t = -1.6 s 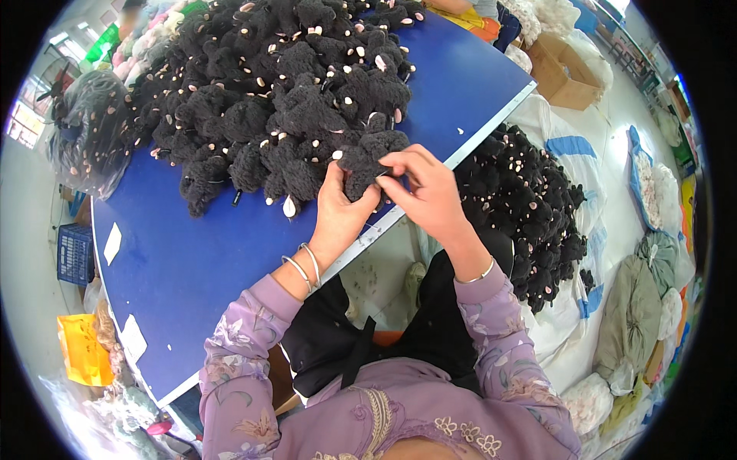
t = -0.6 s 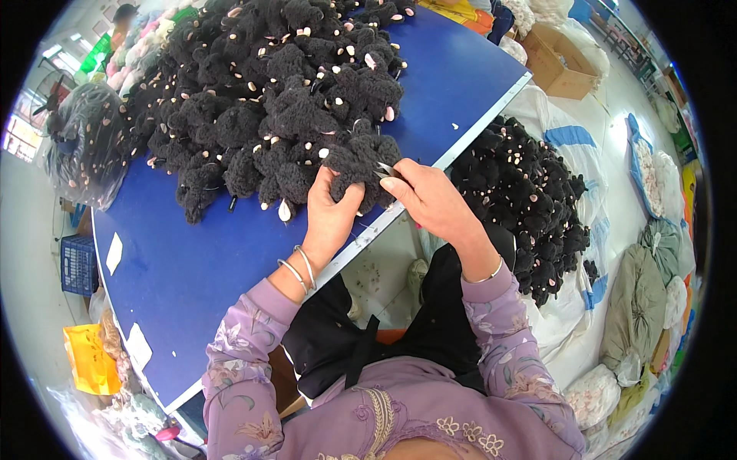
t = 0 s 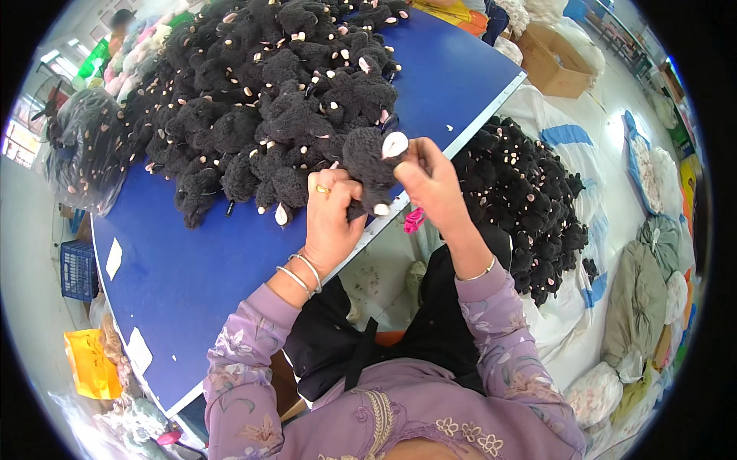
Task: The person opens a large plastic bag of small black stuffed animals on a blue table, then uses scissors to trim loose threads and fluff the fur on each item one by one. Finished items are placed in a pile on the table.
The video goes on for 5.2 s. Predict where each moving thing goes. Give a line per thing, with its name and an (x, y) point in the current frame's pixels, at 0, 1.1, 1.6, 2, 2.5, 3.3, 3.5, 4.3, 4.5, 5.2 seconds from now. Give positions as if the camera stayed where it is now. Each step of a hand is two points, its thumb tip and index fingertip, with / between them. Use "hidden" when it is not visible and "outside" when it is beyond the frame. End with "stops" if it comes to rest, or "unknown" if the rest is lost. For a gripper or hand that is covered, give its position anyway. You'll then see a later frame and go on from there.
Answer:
thread snips with pink cord: (415, 158) (437, 141) (390, 173) (387, 175) (401, 152) (413, 152) (405, 161) (429, 139) (436, 130) (407, 142)
small black stuffed animal: (371, 164) (367, 195) (367, 197) (366, 199) (374, 205) (348, 156) (350, 162) (379, 166) (380, 160) (471, 98)
left hand: (357, 205)/(359, 190) (366, 188)/(350, 169) (360, 190)/(353, 167) (359, 191)/(354, 167) (364, 187)/(360, 165) (321, 155)/(326, 148) (322, 158)/(325, 150) (360, 175)/(363, 165) (353, 175)/(349, 176) (327, 168)/(328, 158)
right hand: (395, 166)/(398, 158) (412, 145)/(409, 160) (385, 182)/(398, 187) (383, 183)/(395, 186) (379, 157)/(382, 163) (387, 160)/(386, 162) (390, 164)/(393, 172) (405, 141)/(407, 150) (411, 137)/(412, 146) (481, 116)/(456, 106)

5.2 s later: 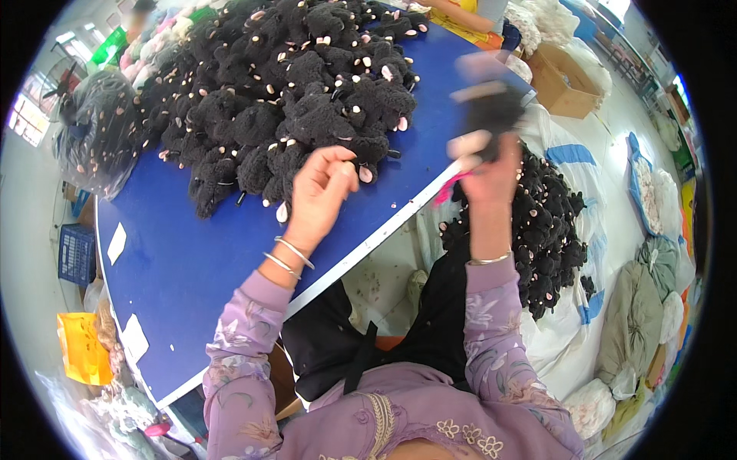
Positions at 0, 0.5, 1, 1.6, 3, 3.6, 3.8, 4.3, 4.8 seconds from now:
thread snips with pink cord: (427, 149) (406, 156) (413, 157) (416, 159) (369, 199) (354, 199) (349, 200) (352, 196) (376, 175)
small black stuffed animal: (286, 176) (323, 174) (352, 182) (344, 177) stops
left hand: (350, 167)/(352, 157) (322, 190)/(321, 163) (326, 172)/(346, 168) (321, 166)/(339, 166) (325, 167)/(332, 159) (321, 166)/(326, 159) (321, 166)/(324, 157) (322, 167)/(324, 158) (328, 168)/(329, 161)
right hand: (497, 131)/(475, 119) (394, 155)/(382, 167) (386, 165)/(385, 167) (391, 161)/(390, 168) (344, 213)/(358, 193) (359, 196)/(364, 200) (346, 211)/(363, 212) (348, 201)/(365, 205) (358, 198)/(363, 199)

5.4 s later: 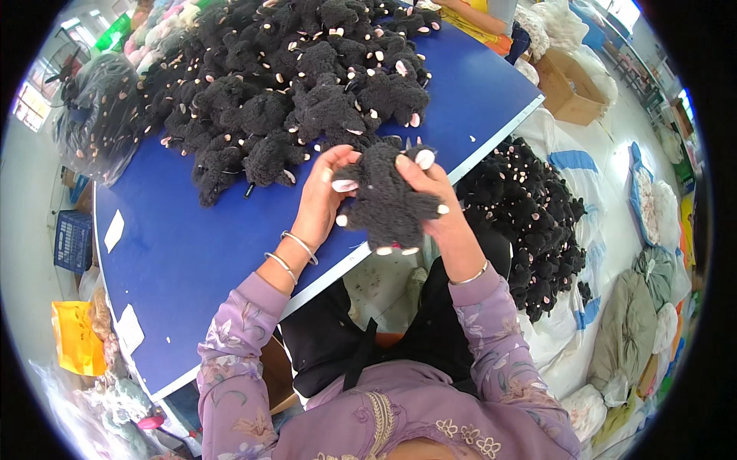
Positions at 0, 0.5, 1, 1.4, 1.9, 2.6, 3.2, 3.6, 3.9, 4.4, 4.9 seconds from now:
thread snips with pink cord: (415, 145) (412, 150) (411, 153) (414, 151) (378, 183) (398, 165) (397, 175) (423, 148) (423, 189) (391, 194) hidden
small black stuffed animal: (387, 195) (376, 196) (372, 174) (375, 173) (372, 205) (377, 206) (367, 212) (381, 203) (385, 204) (385, 200) (381, 207)
left hand: (325, 167)/(349, 154) (350, 177)/(365, 168) (312, 158)/(353, 159) (349, 174)/(360, 175) (372, 190)/(373, 180) (359, 178)/(360, 177) (361, 175)/(364, 178) (361, 175)/(358, 183) (366, 180)/(363, 187) (368, 174)/(356, 190) (364, 172)/(362, 183)
right hand: (399, 159)/(384, 159) (398, 153)/(387, 160) (390, 173)/(389, 166) (396, 167)/(394, 166) (369, 193)/(370, 179) (381, 176)/(378, 179) (379, 183)/(381, 188) (415, 147)/(409, 160) (418, 190)/(426, 194) (391, 202)/(410, 203) (389, 182)/(393, 195)

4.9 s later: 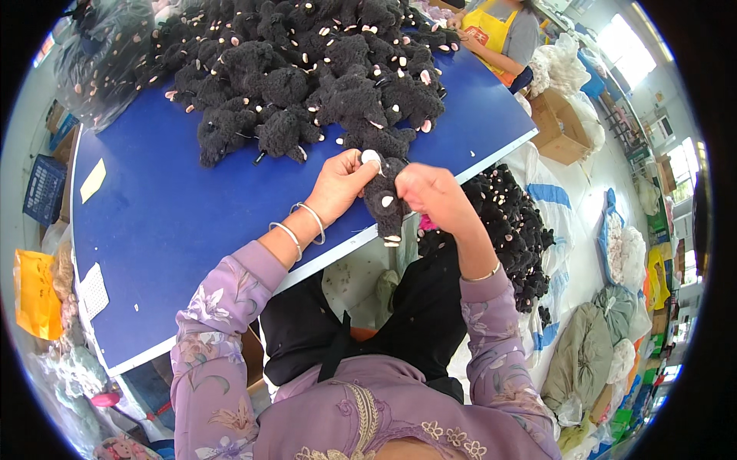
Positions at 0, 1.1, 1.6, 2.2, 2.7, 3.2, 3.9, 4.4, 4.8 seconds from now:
thread snips with pink cord: hidden (381, 48) (427, 110) (439, 137) (441, 139) (442, 141) (423, 149) (445, 150) (457, 150)
small black stuffed animal: (386, 199) (390, 194) (374, 183) (382, 168) (489, 127) hidden hidden hidden hidden
small black stuffed animal: (350, 100) (350, 100) (350, 100) (350, 100) (350, 100) (351, 98) (377, 138) (362, 140) (364, 146)
left hand: (377, 163)/(372, 174) (375, 166)/(372, 176) (346, 146)/(350, 158) (372, 155)/(373, 145) (339, 128)/(344, 116) (336, 114)/(330, 99) (358, 126)/(367, 123) (337, 117)/(351, 116) (339, 120)/(352, 122)
right hand: (405, 175)/(403, 189) (367, 58)/(381, 27) (417, 108)/(403, 107) (415, 136)/(408, 142) (503, 144)/(489, 132) (436, 131)/(417, 140) (393, 154)/(396, 147) (412, 141)/(415, 140) (426, 140)/(423, 147)

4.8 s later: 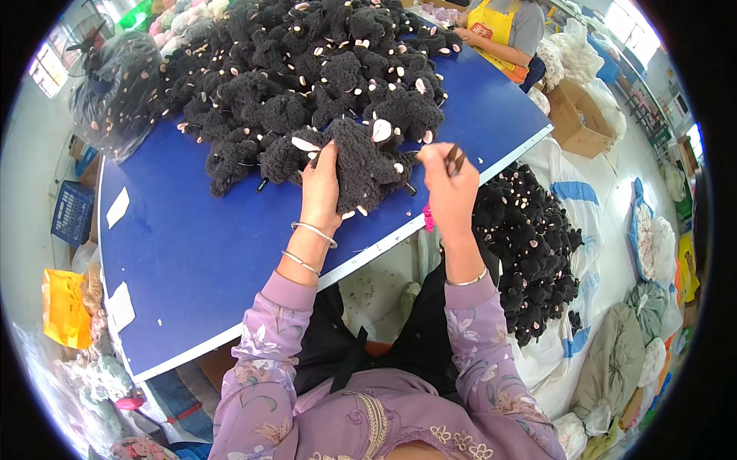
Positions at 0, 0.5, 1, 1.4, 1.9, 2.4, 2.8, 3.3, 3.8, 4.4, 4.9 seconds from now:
thread snips with pink cord: (454, 160) (407, 184) (398, 168) (429, 164) (425, 167) (411, 179) (421, 166) (416, 174) (405, 175) (423, 165) (442, 164)
small black stuffed animal: (360, 164) (350, 163) (359, 161) (371, 156) (341, 151) (349, 143) (355, 146) (353, 151) (339, 147) (350, 151) (362, 156)
left hand: (333, 142)/(348, 141) (334, 147)/(348, 143) (346, 145)/(353, 140) (346, 149)/(356, 136) (302, 139)/(324, 129) (328, 137)/(343, 131) (362, 156)/(365, 146) (364, 160)/(369, 153) (364, 164)/(361, 153) (366, 165)/(366, 154) (373, 169)/(380, 161)
right hand: (420, 153)/(418, 160) (385, 177)/(387, 179) (376, 177)/(372, 178) (401, 163)/(402, 163) (409, 163)/(394, 157) (381, 177)/(387, 170) (392, 165)/(398, 157) (395, 176)/(398, 156) (381, 172)/(383, 182) (396, 163)/(395, 160) (409, 167)/(413, 152)

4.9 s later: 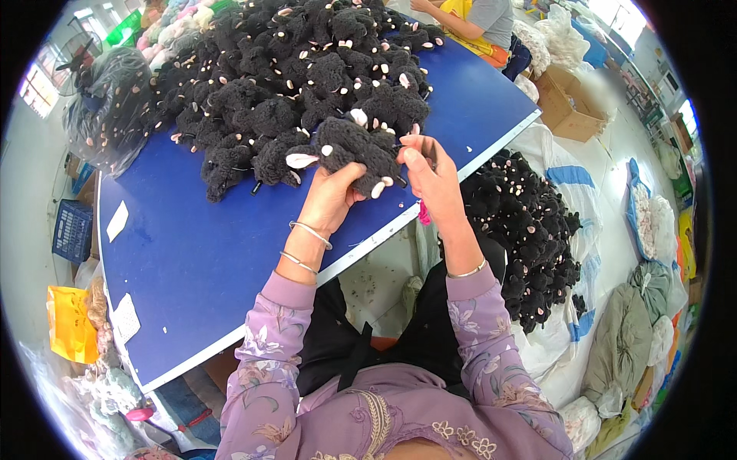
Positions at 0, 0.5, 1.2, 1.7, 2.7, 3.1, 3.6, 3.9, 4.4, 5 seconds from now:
thread snips with pink cord: (430, 155) (416, 161) hidden hidden (412, 159) (446, 144) (397, 163) (403, 170) (411, 170) hidden
small black stuffed animal: (351, 153) (360, 166) hidden hidden hidden hidden hidden hidden hidden hidden
small black stuffed animal: hidden hidden (373, 155) (357, 159) (340, 153) (332, 150) (336, 152) (346, 155) (349, 157) (372, 161)
left hand: (362, 165)/(369, 157) (334, 144)/(351, 139) (347, 155)/(347, 150) (362, 155)/(361, 149) (354, 153)/(352, 146) (345, 153)/(337, 142) (351, 158)/(344, 152) (361, 165)/(354, 158) (361, 169)/(358, 162) (359, 153)/(377, 166)
right hand: (397, 160)/(401, 145) (390, 162)/(393, 170) (386, 172)/(386, 150) (388, 165)/(384, 147) (388, 156)/(387, 160) (429, 139)/(421, 159) (394, 175)/(399, 185) (393, 176)/(399, 187) (400, 173)/(402, 183) (388, 170)/(393, 142)

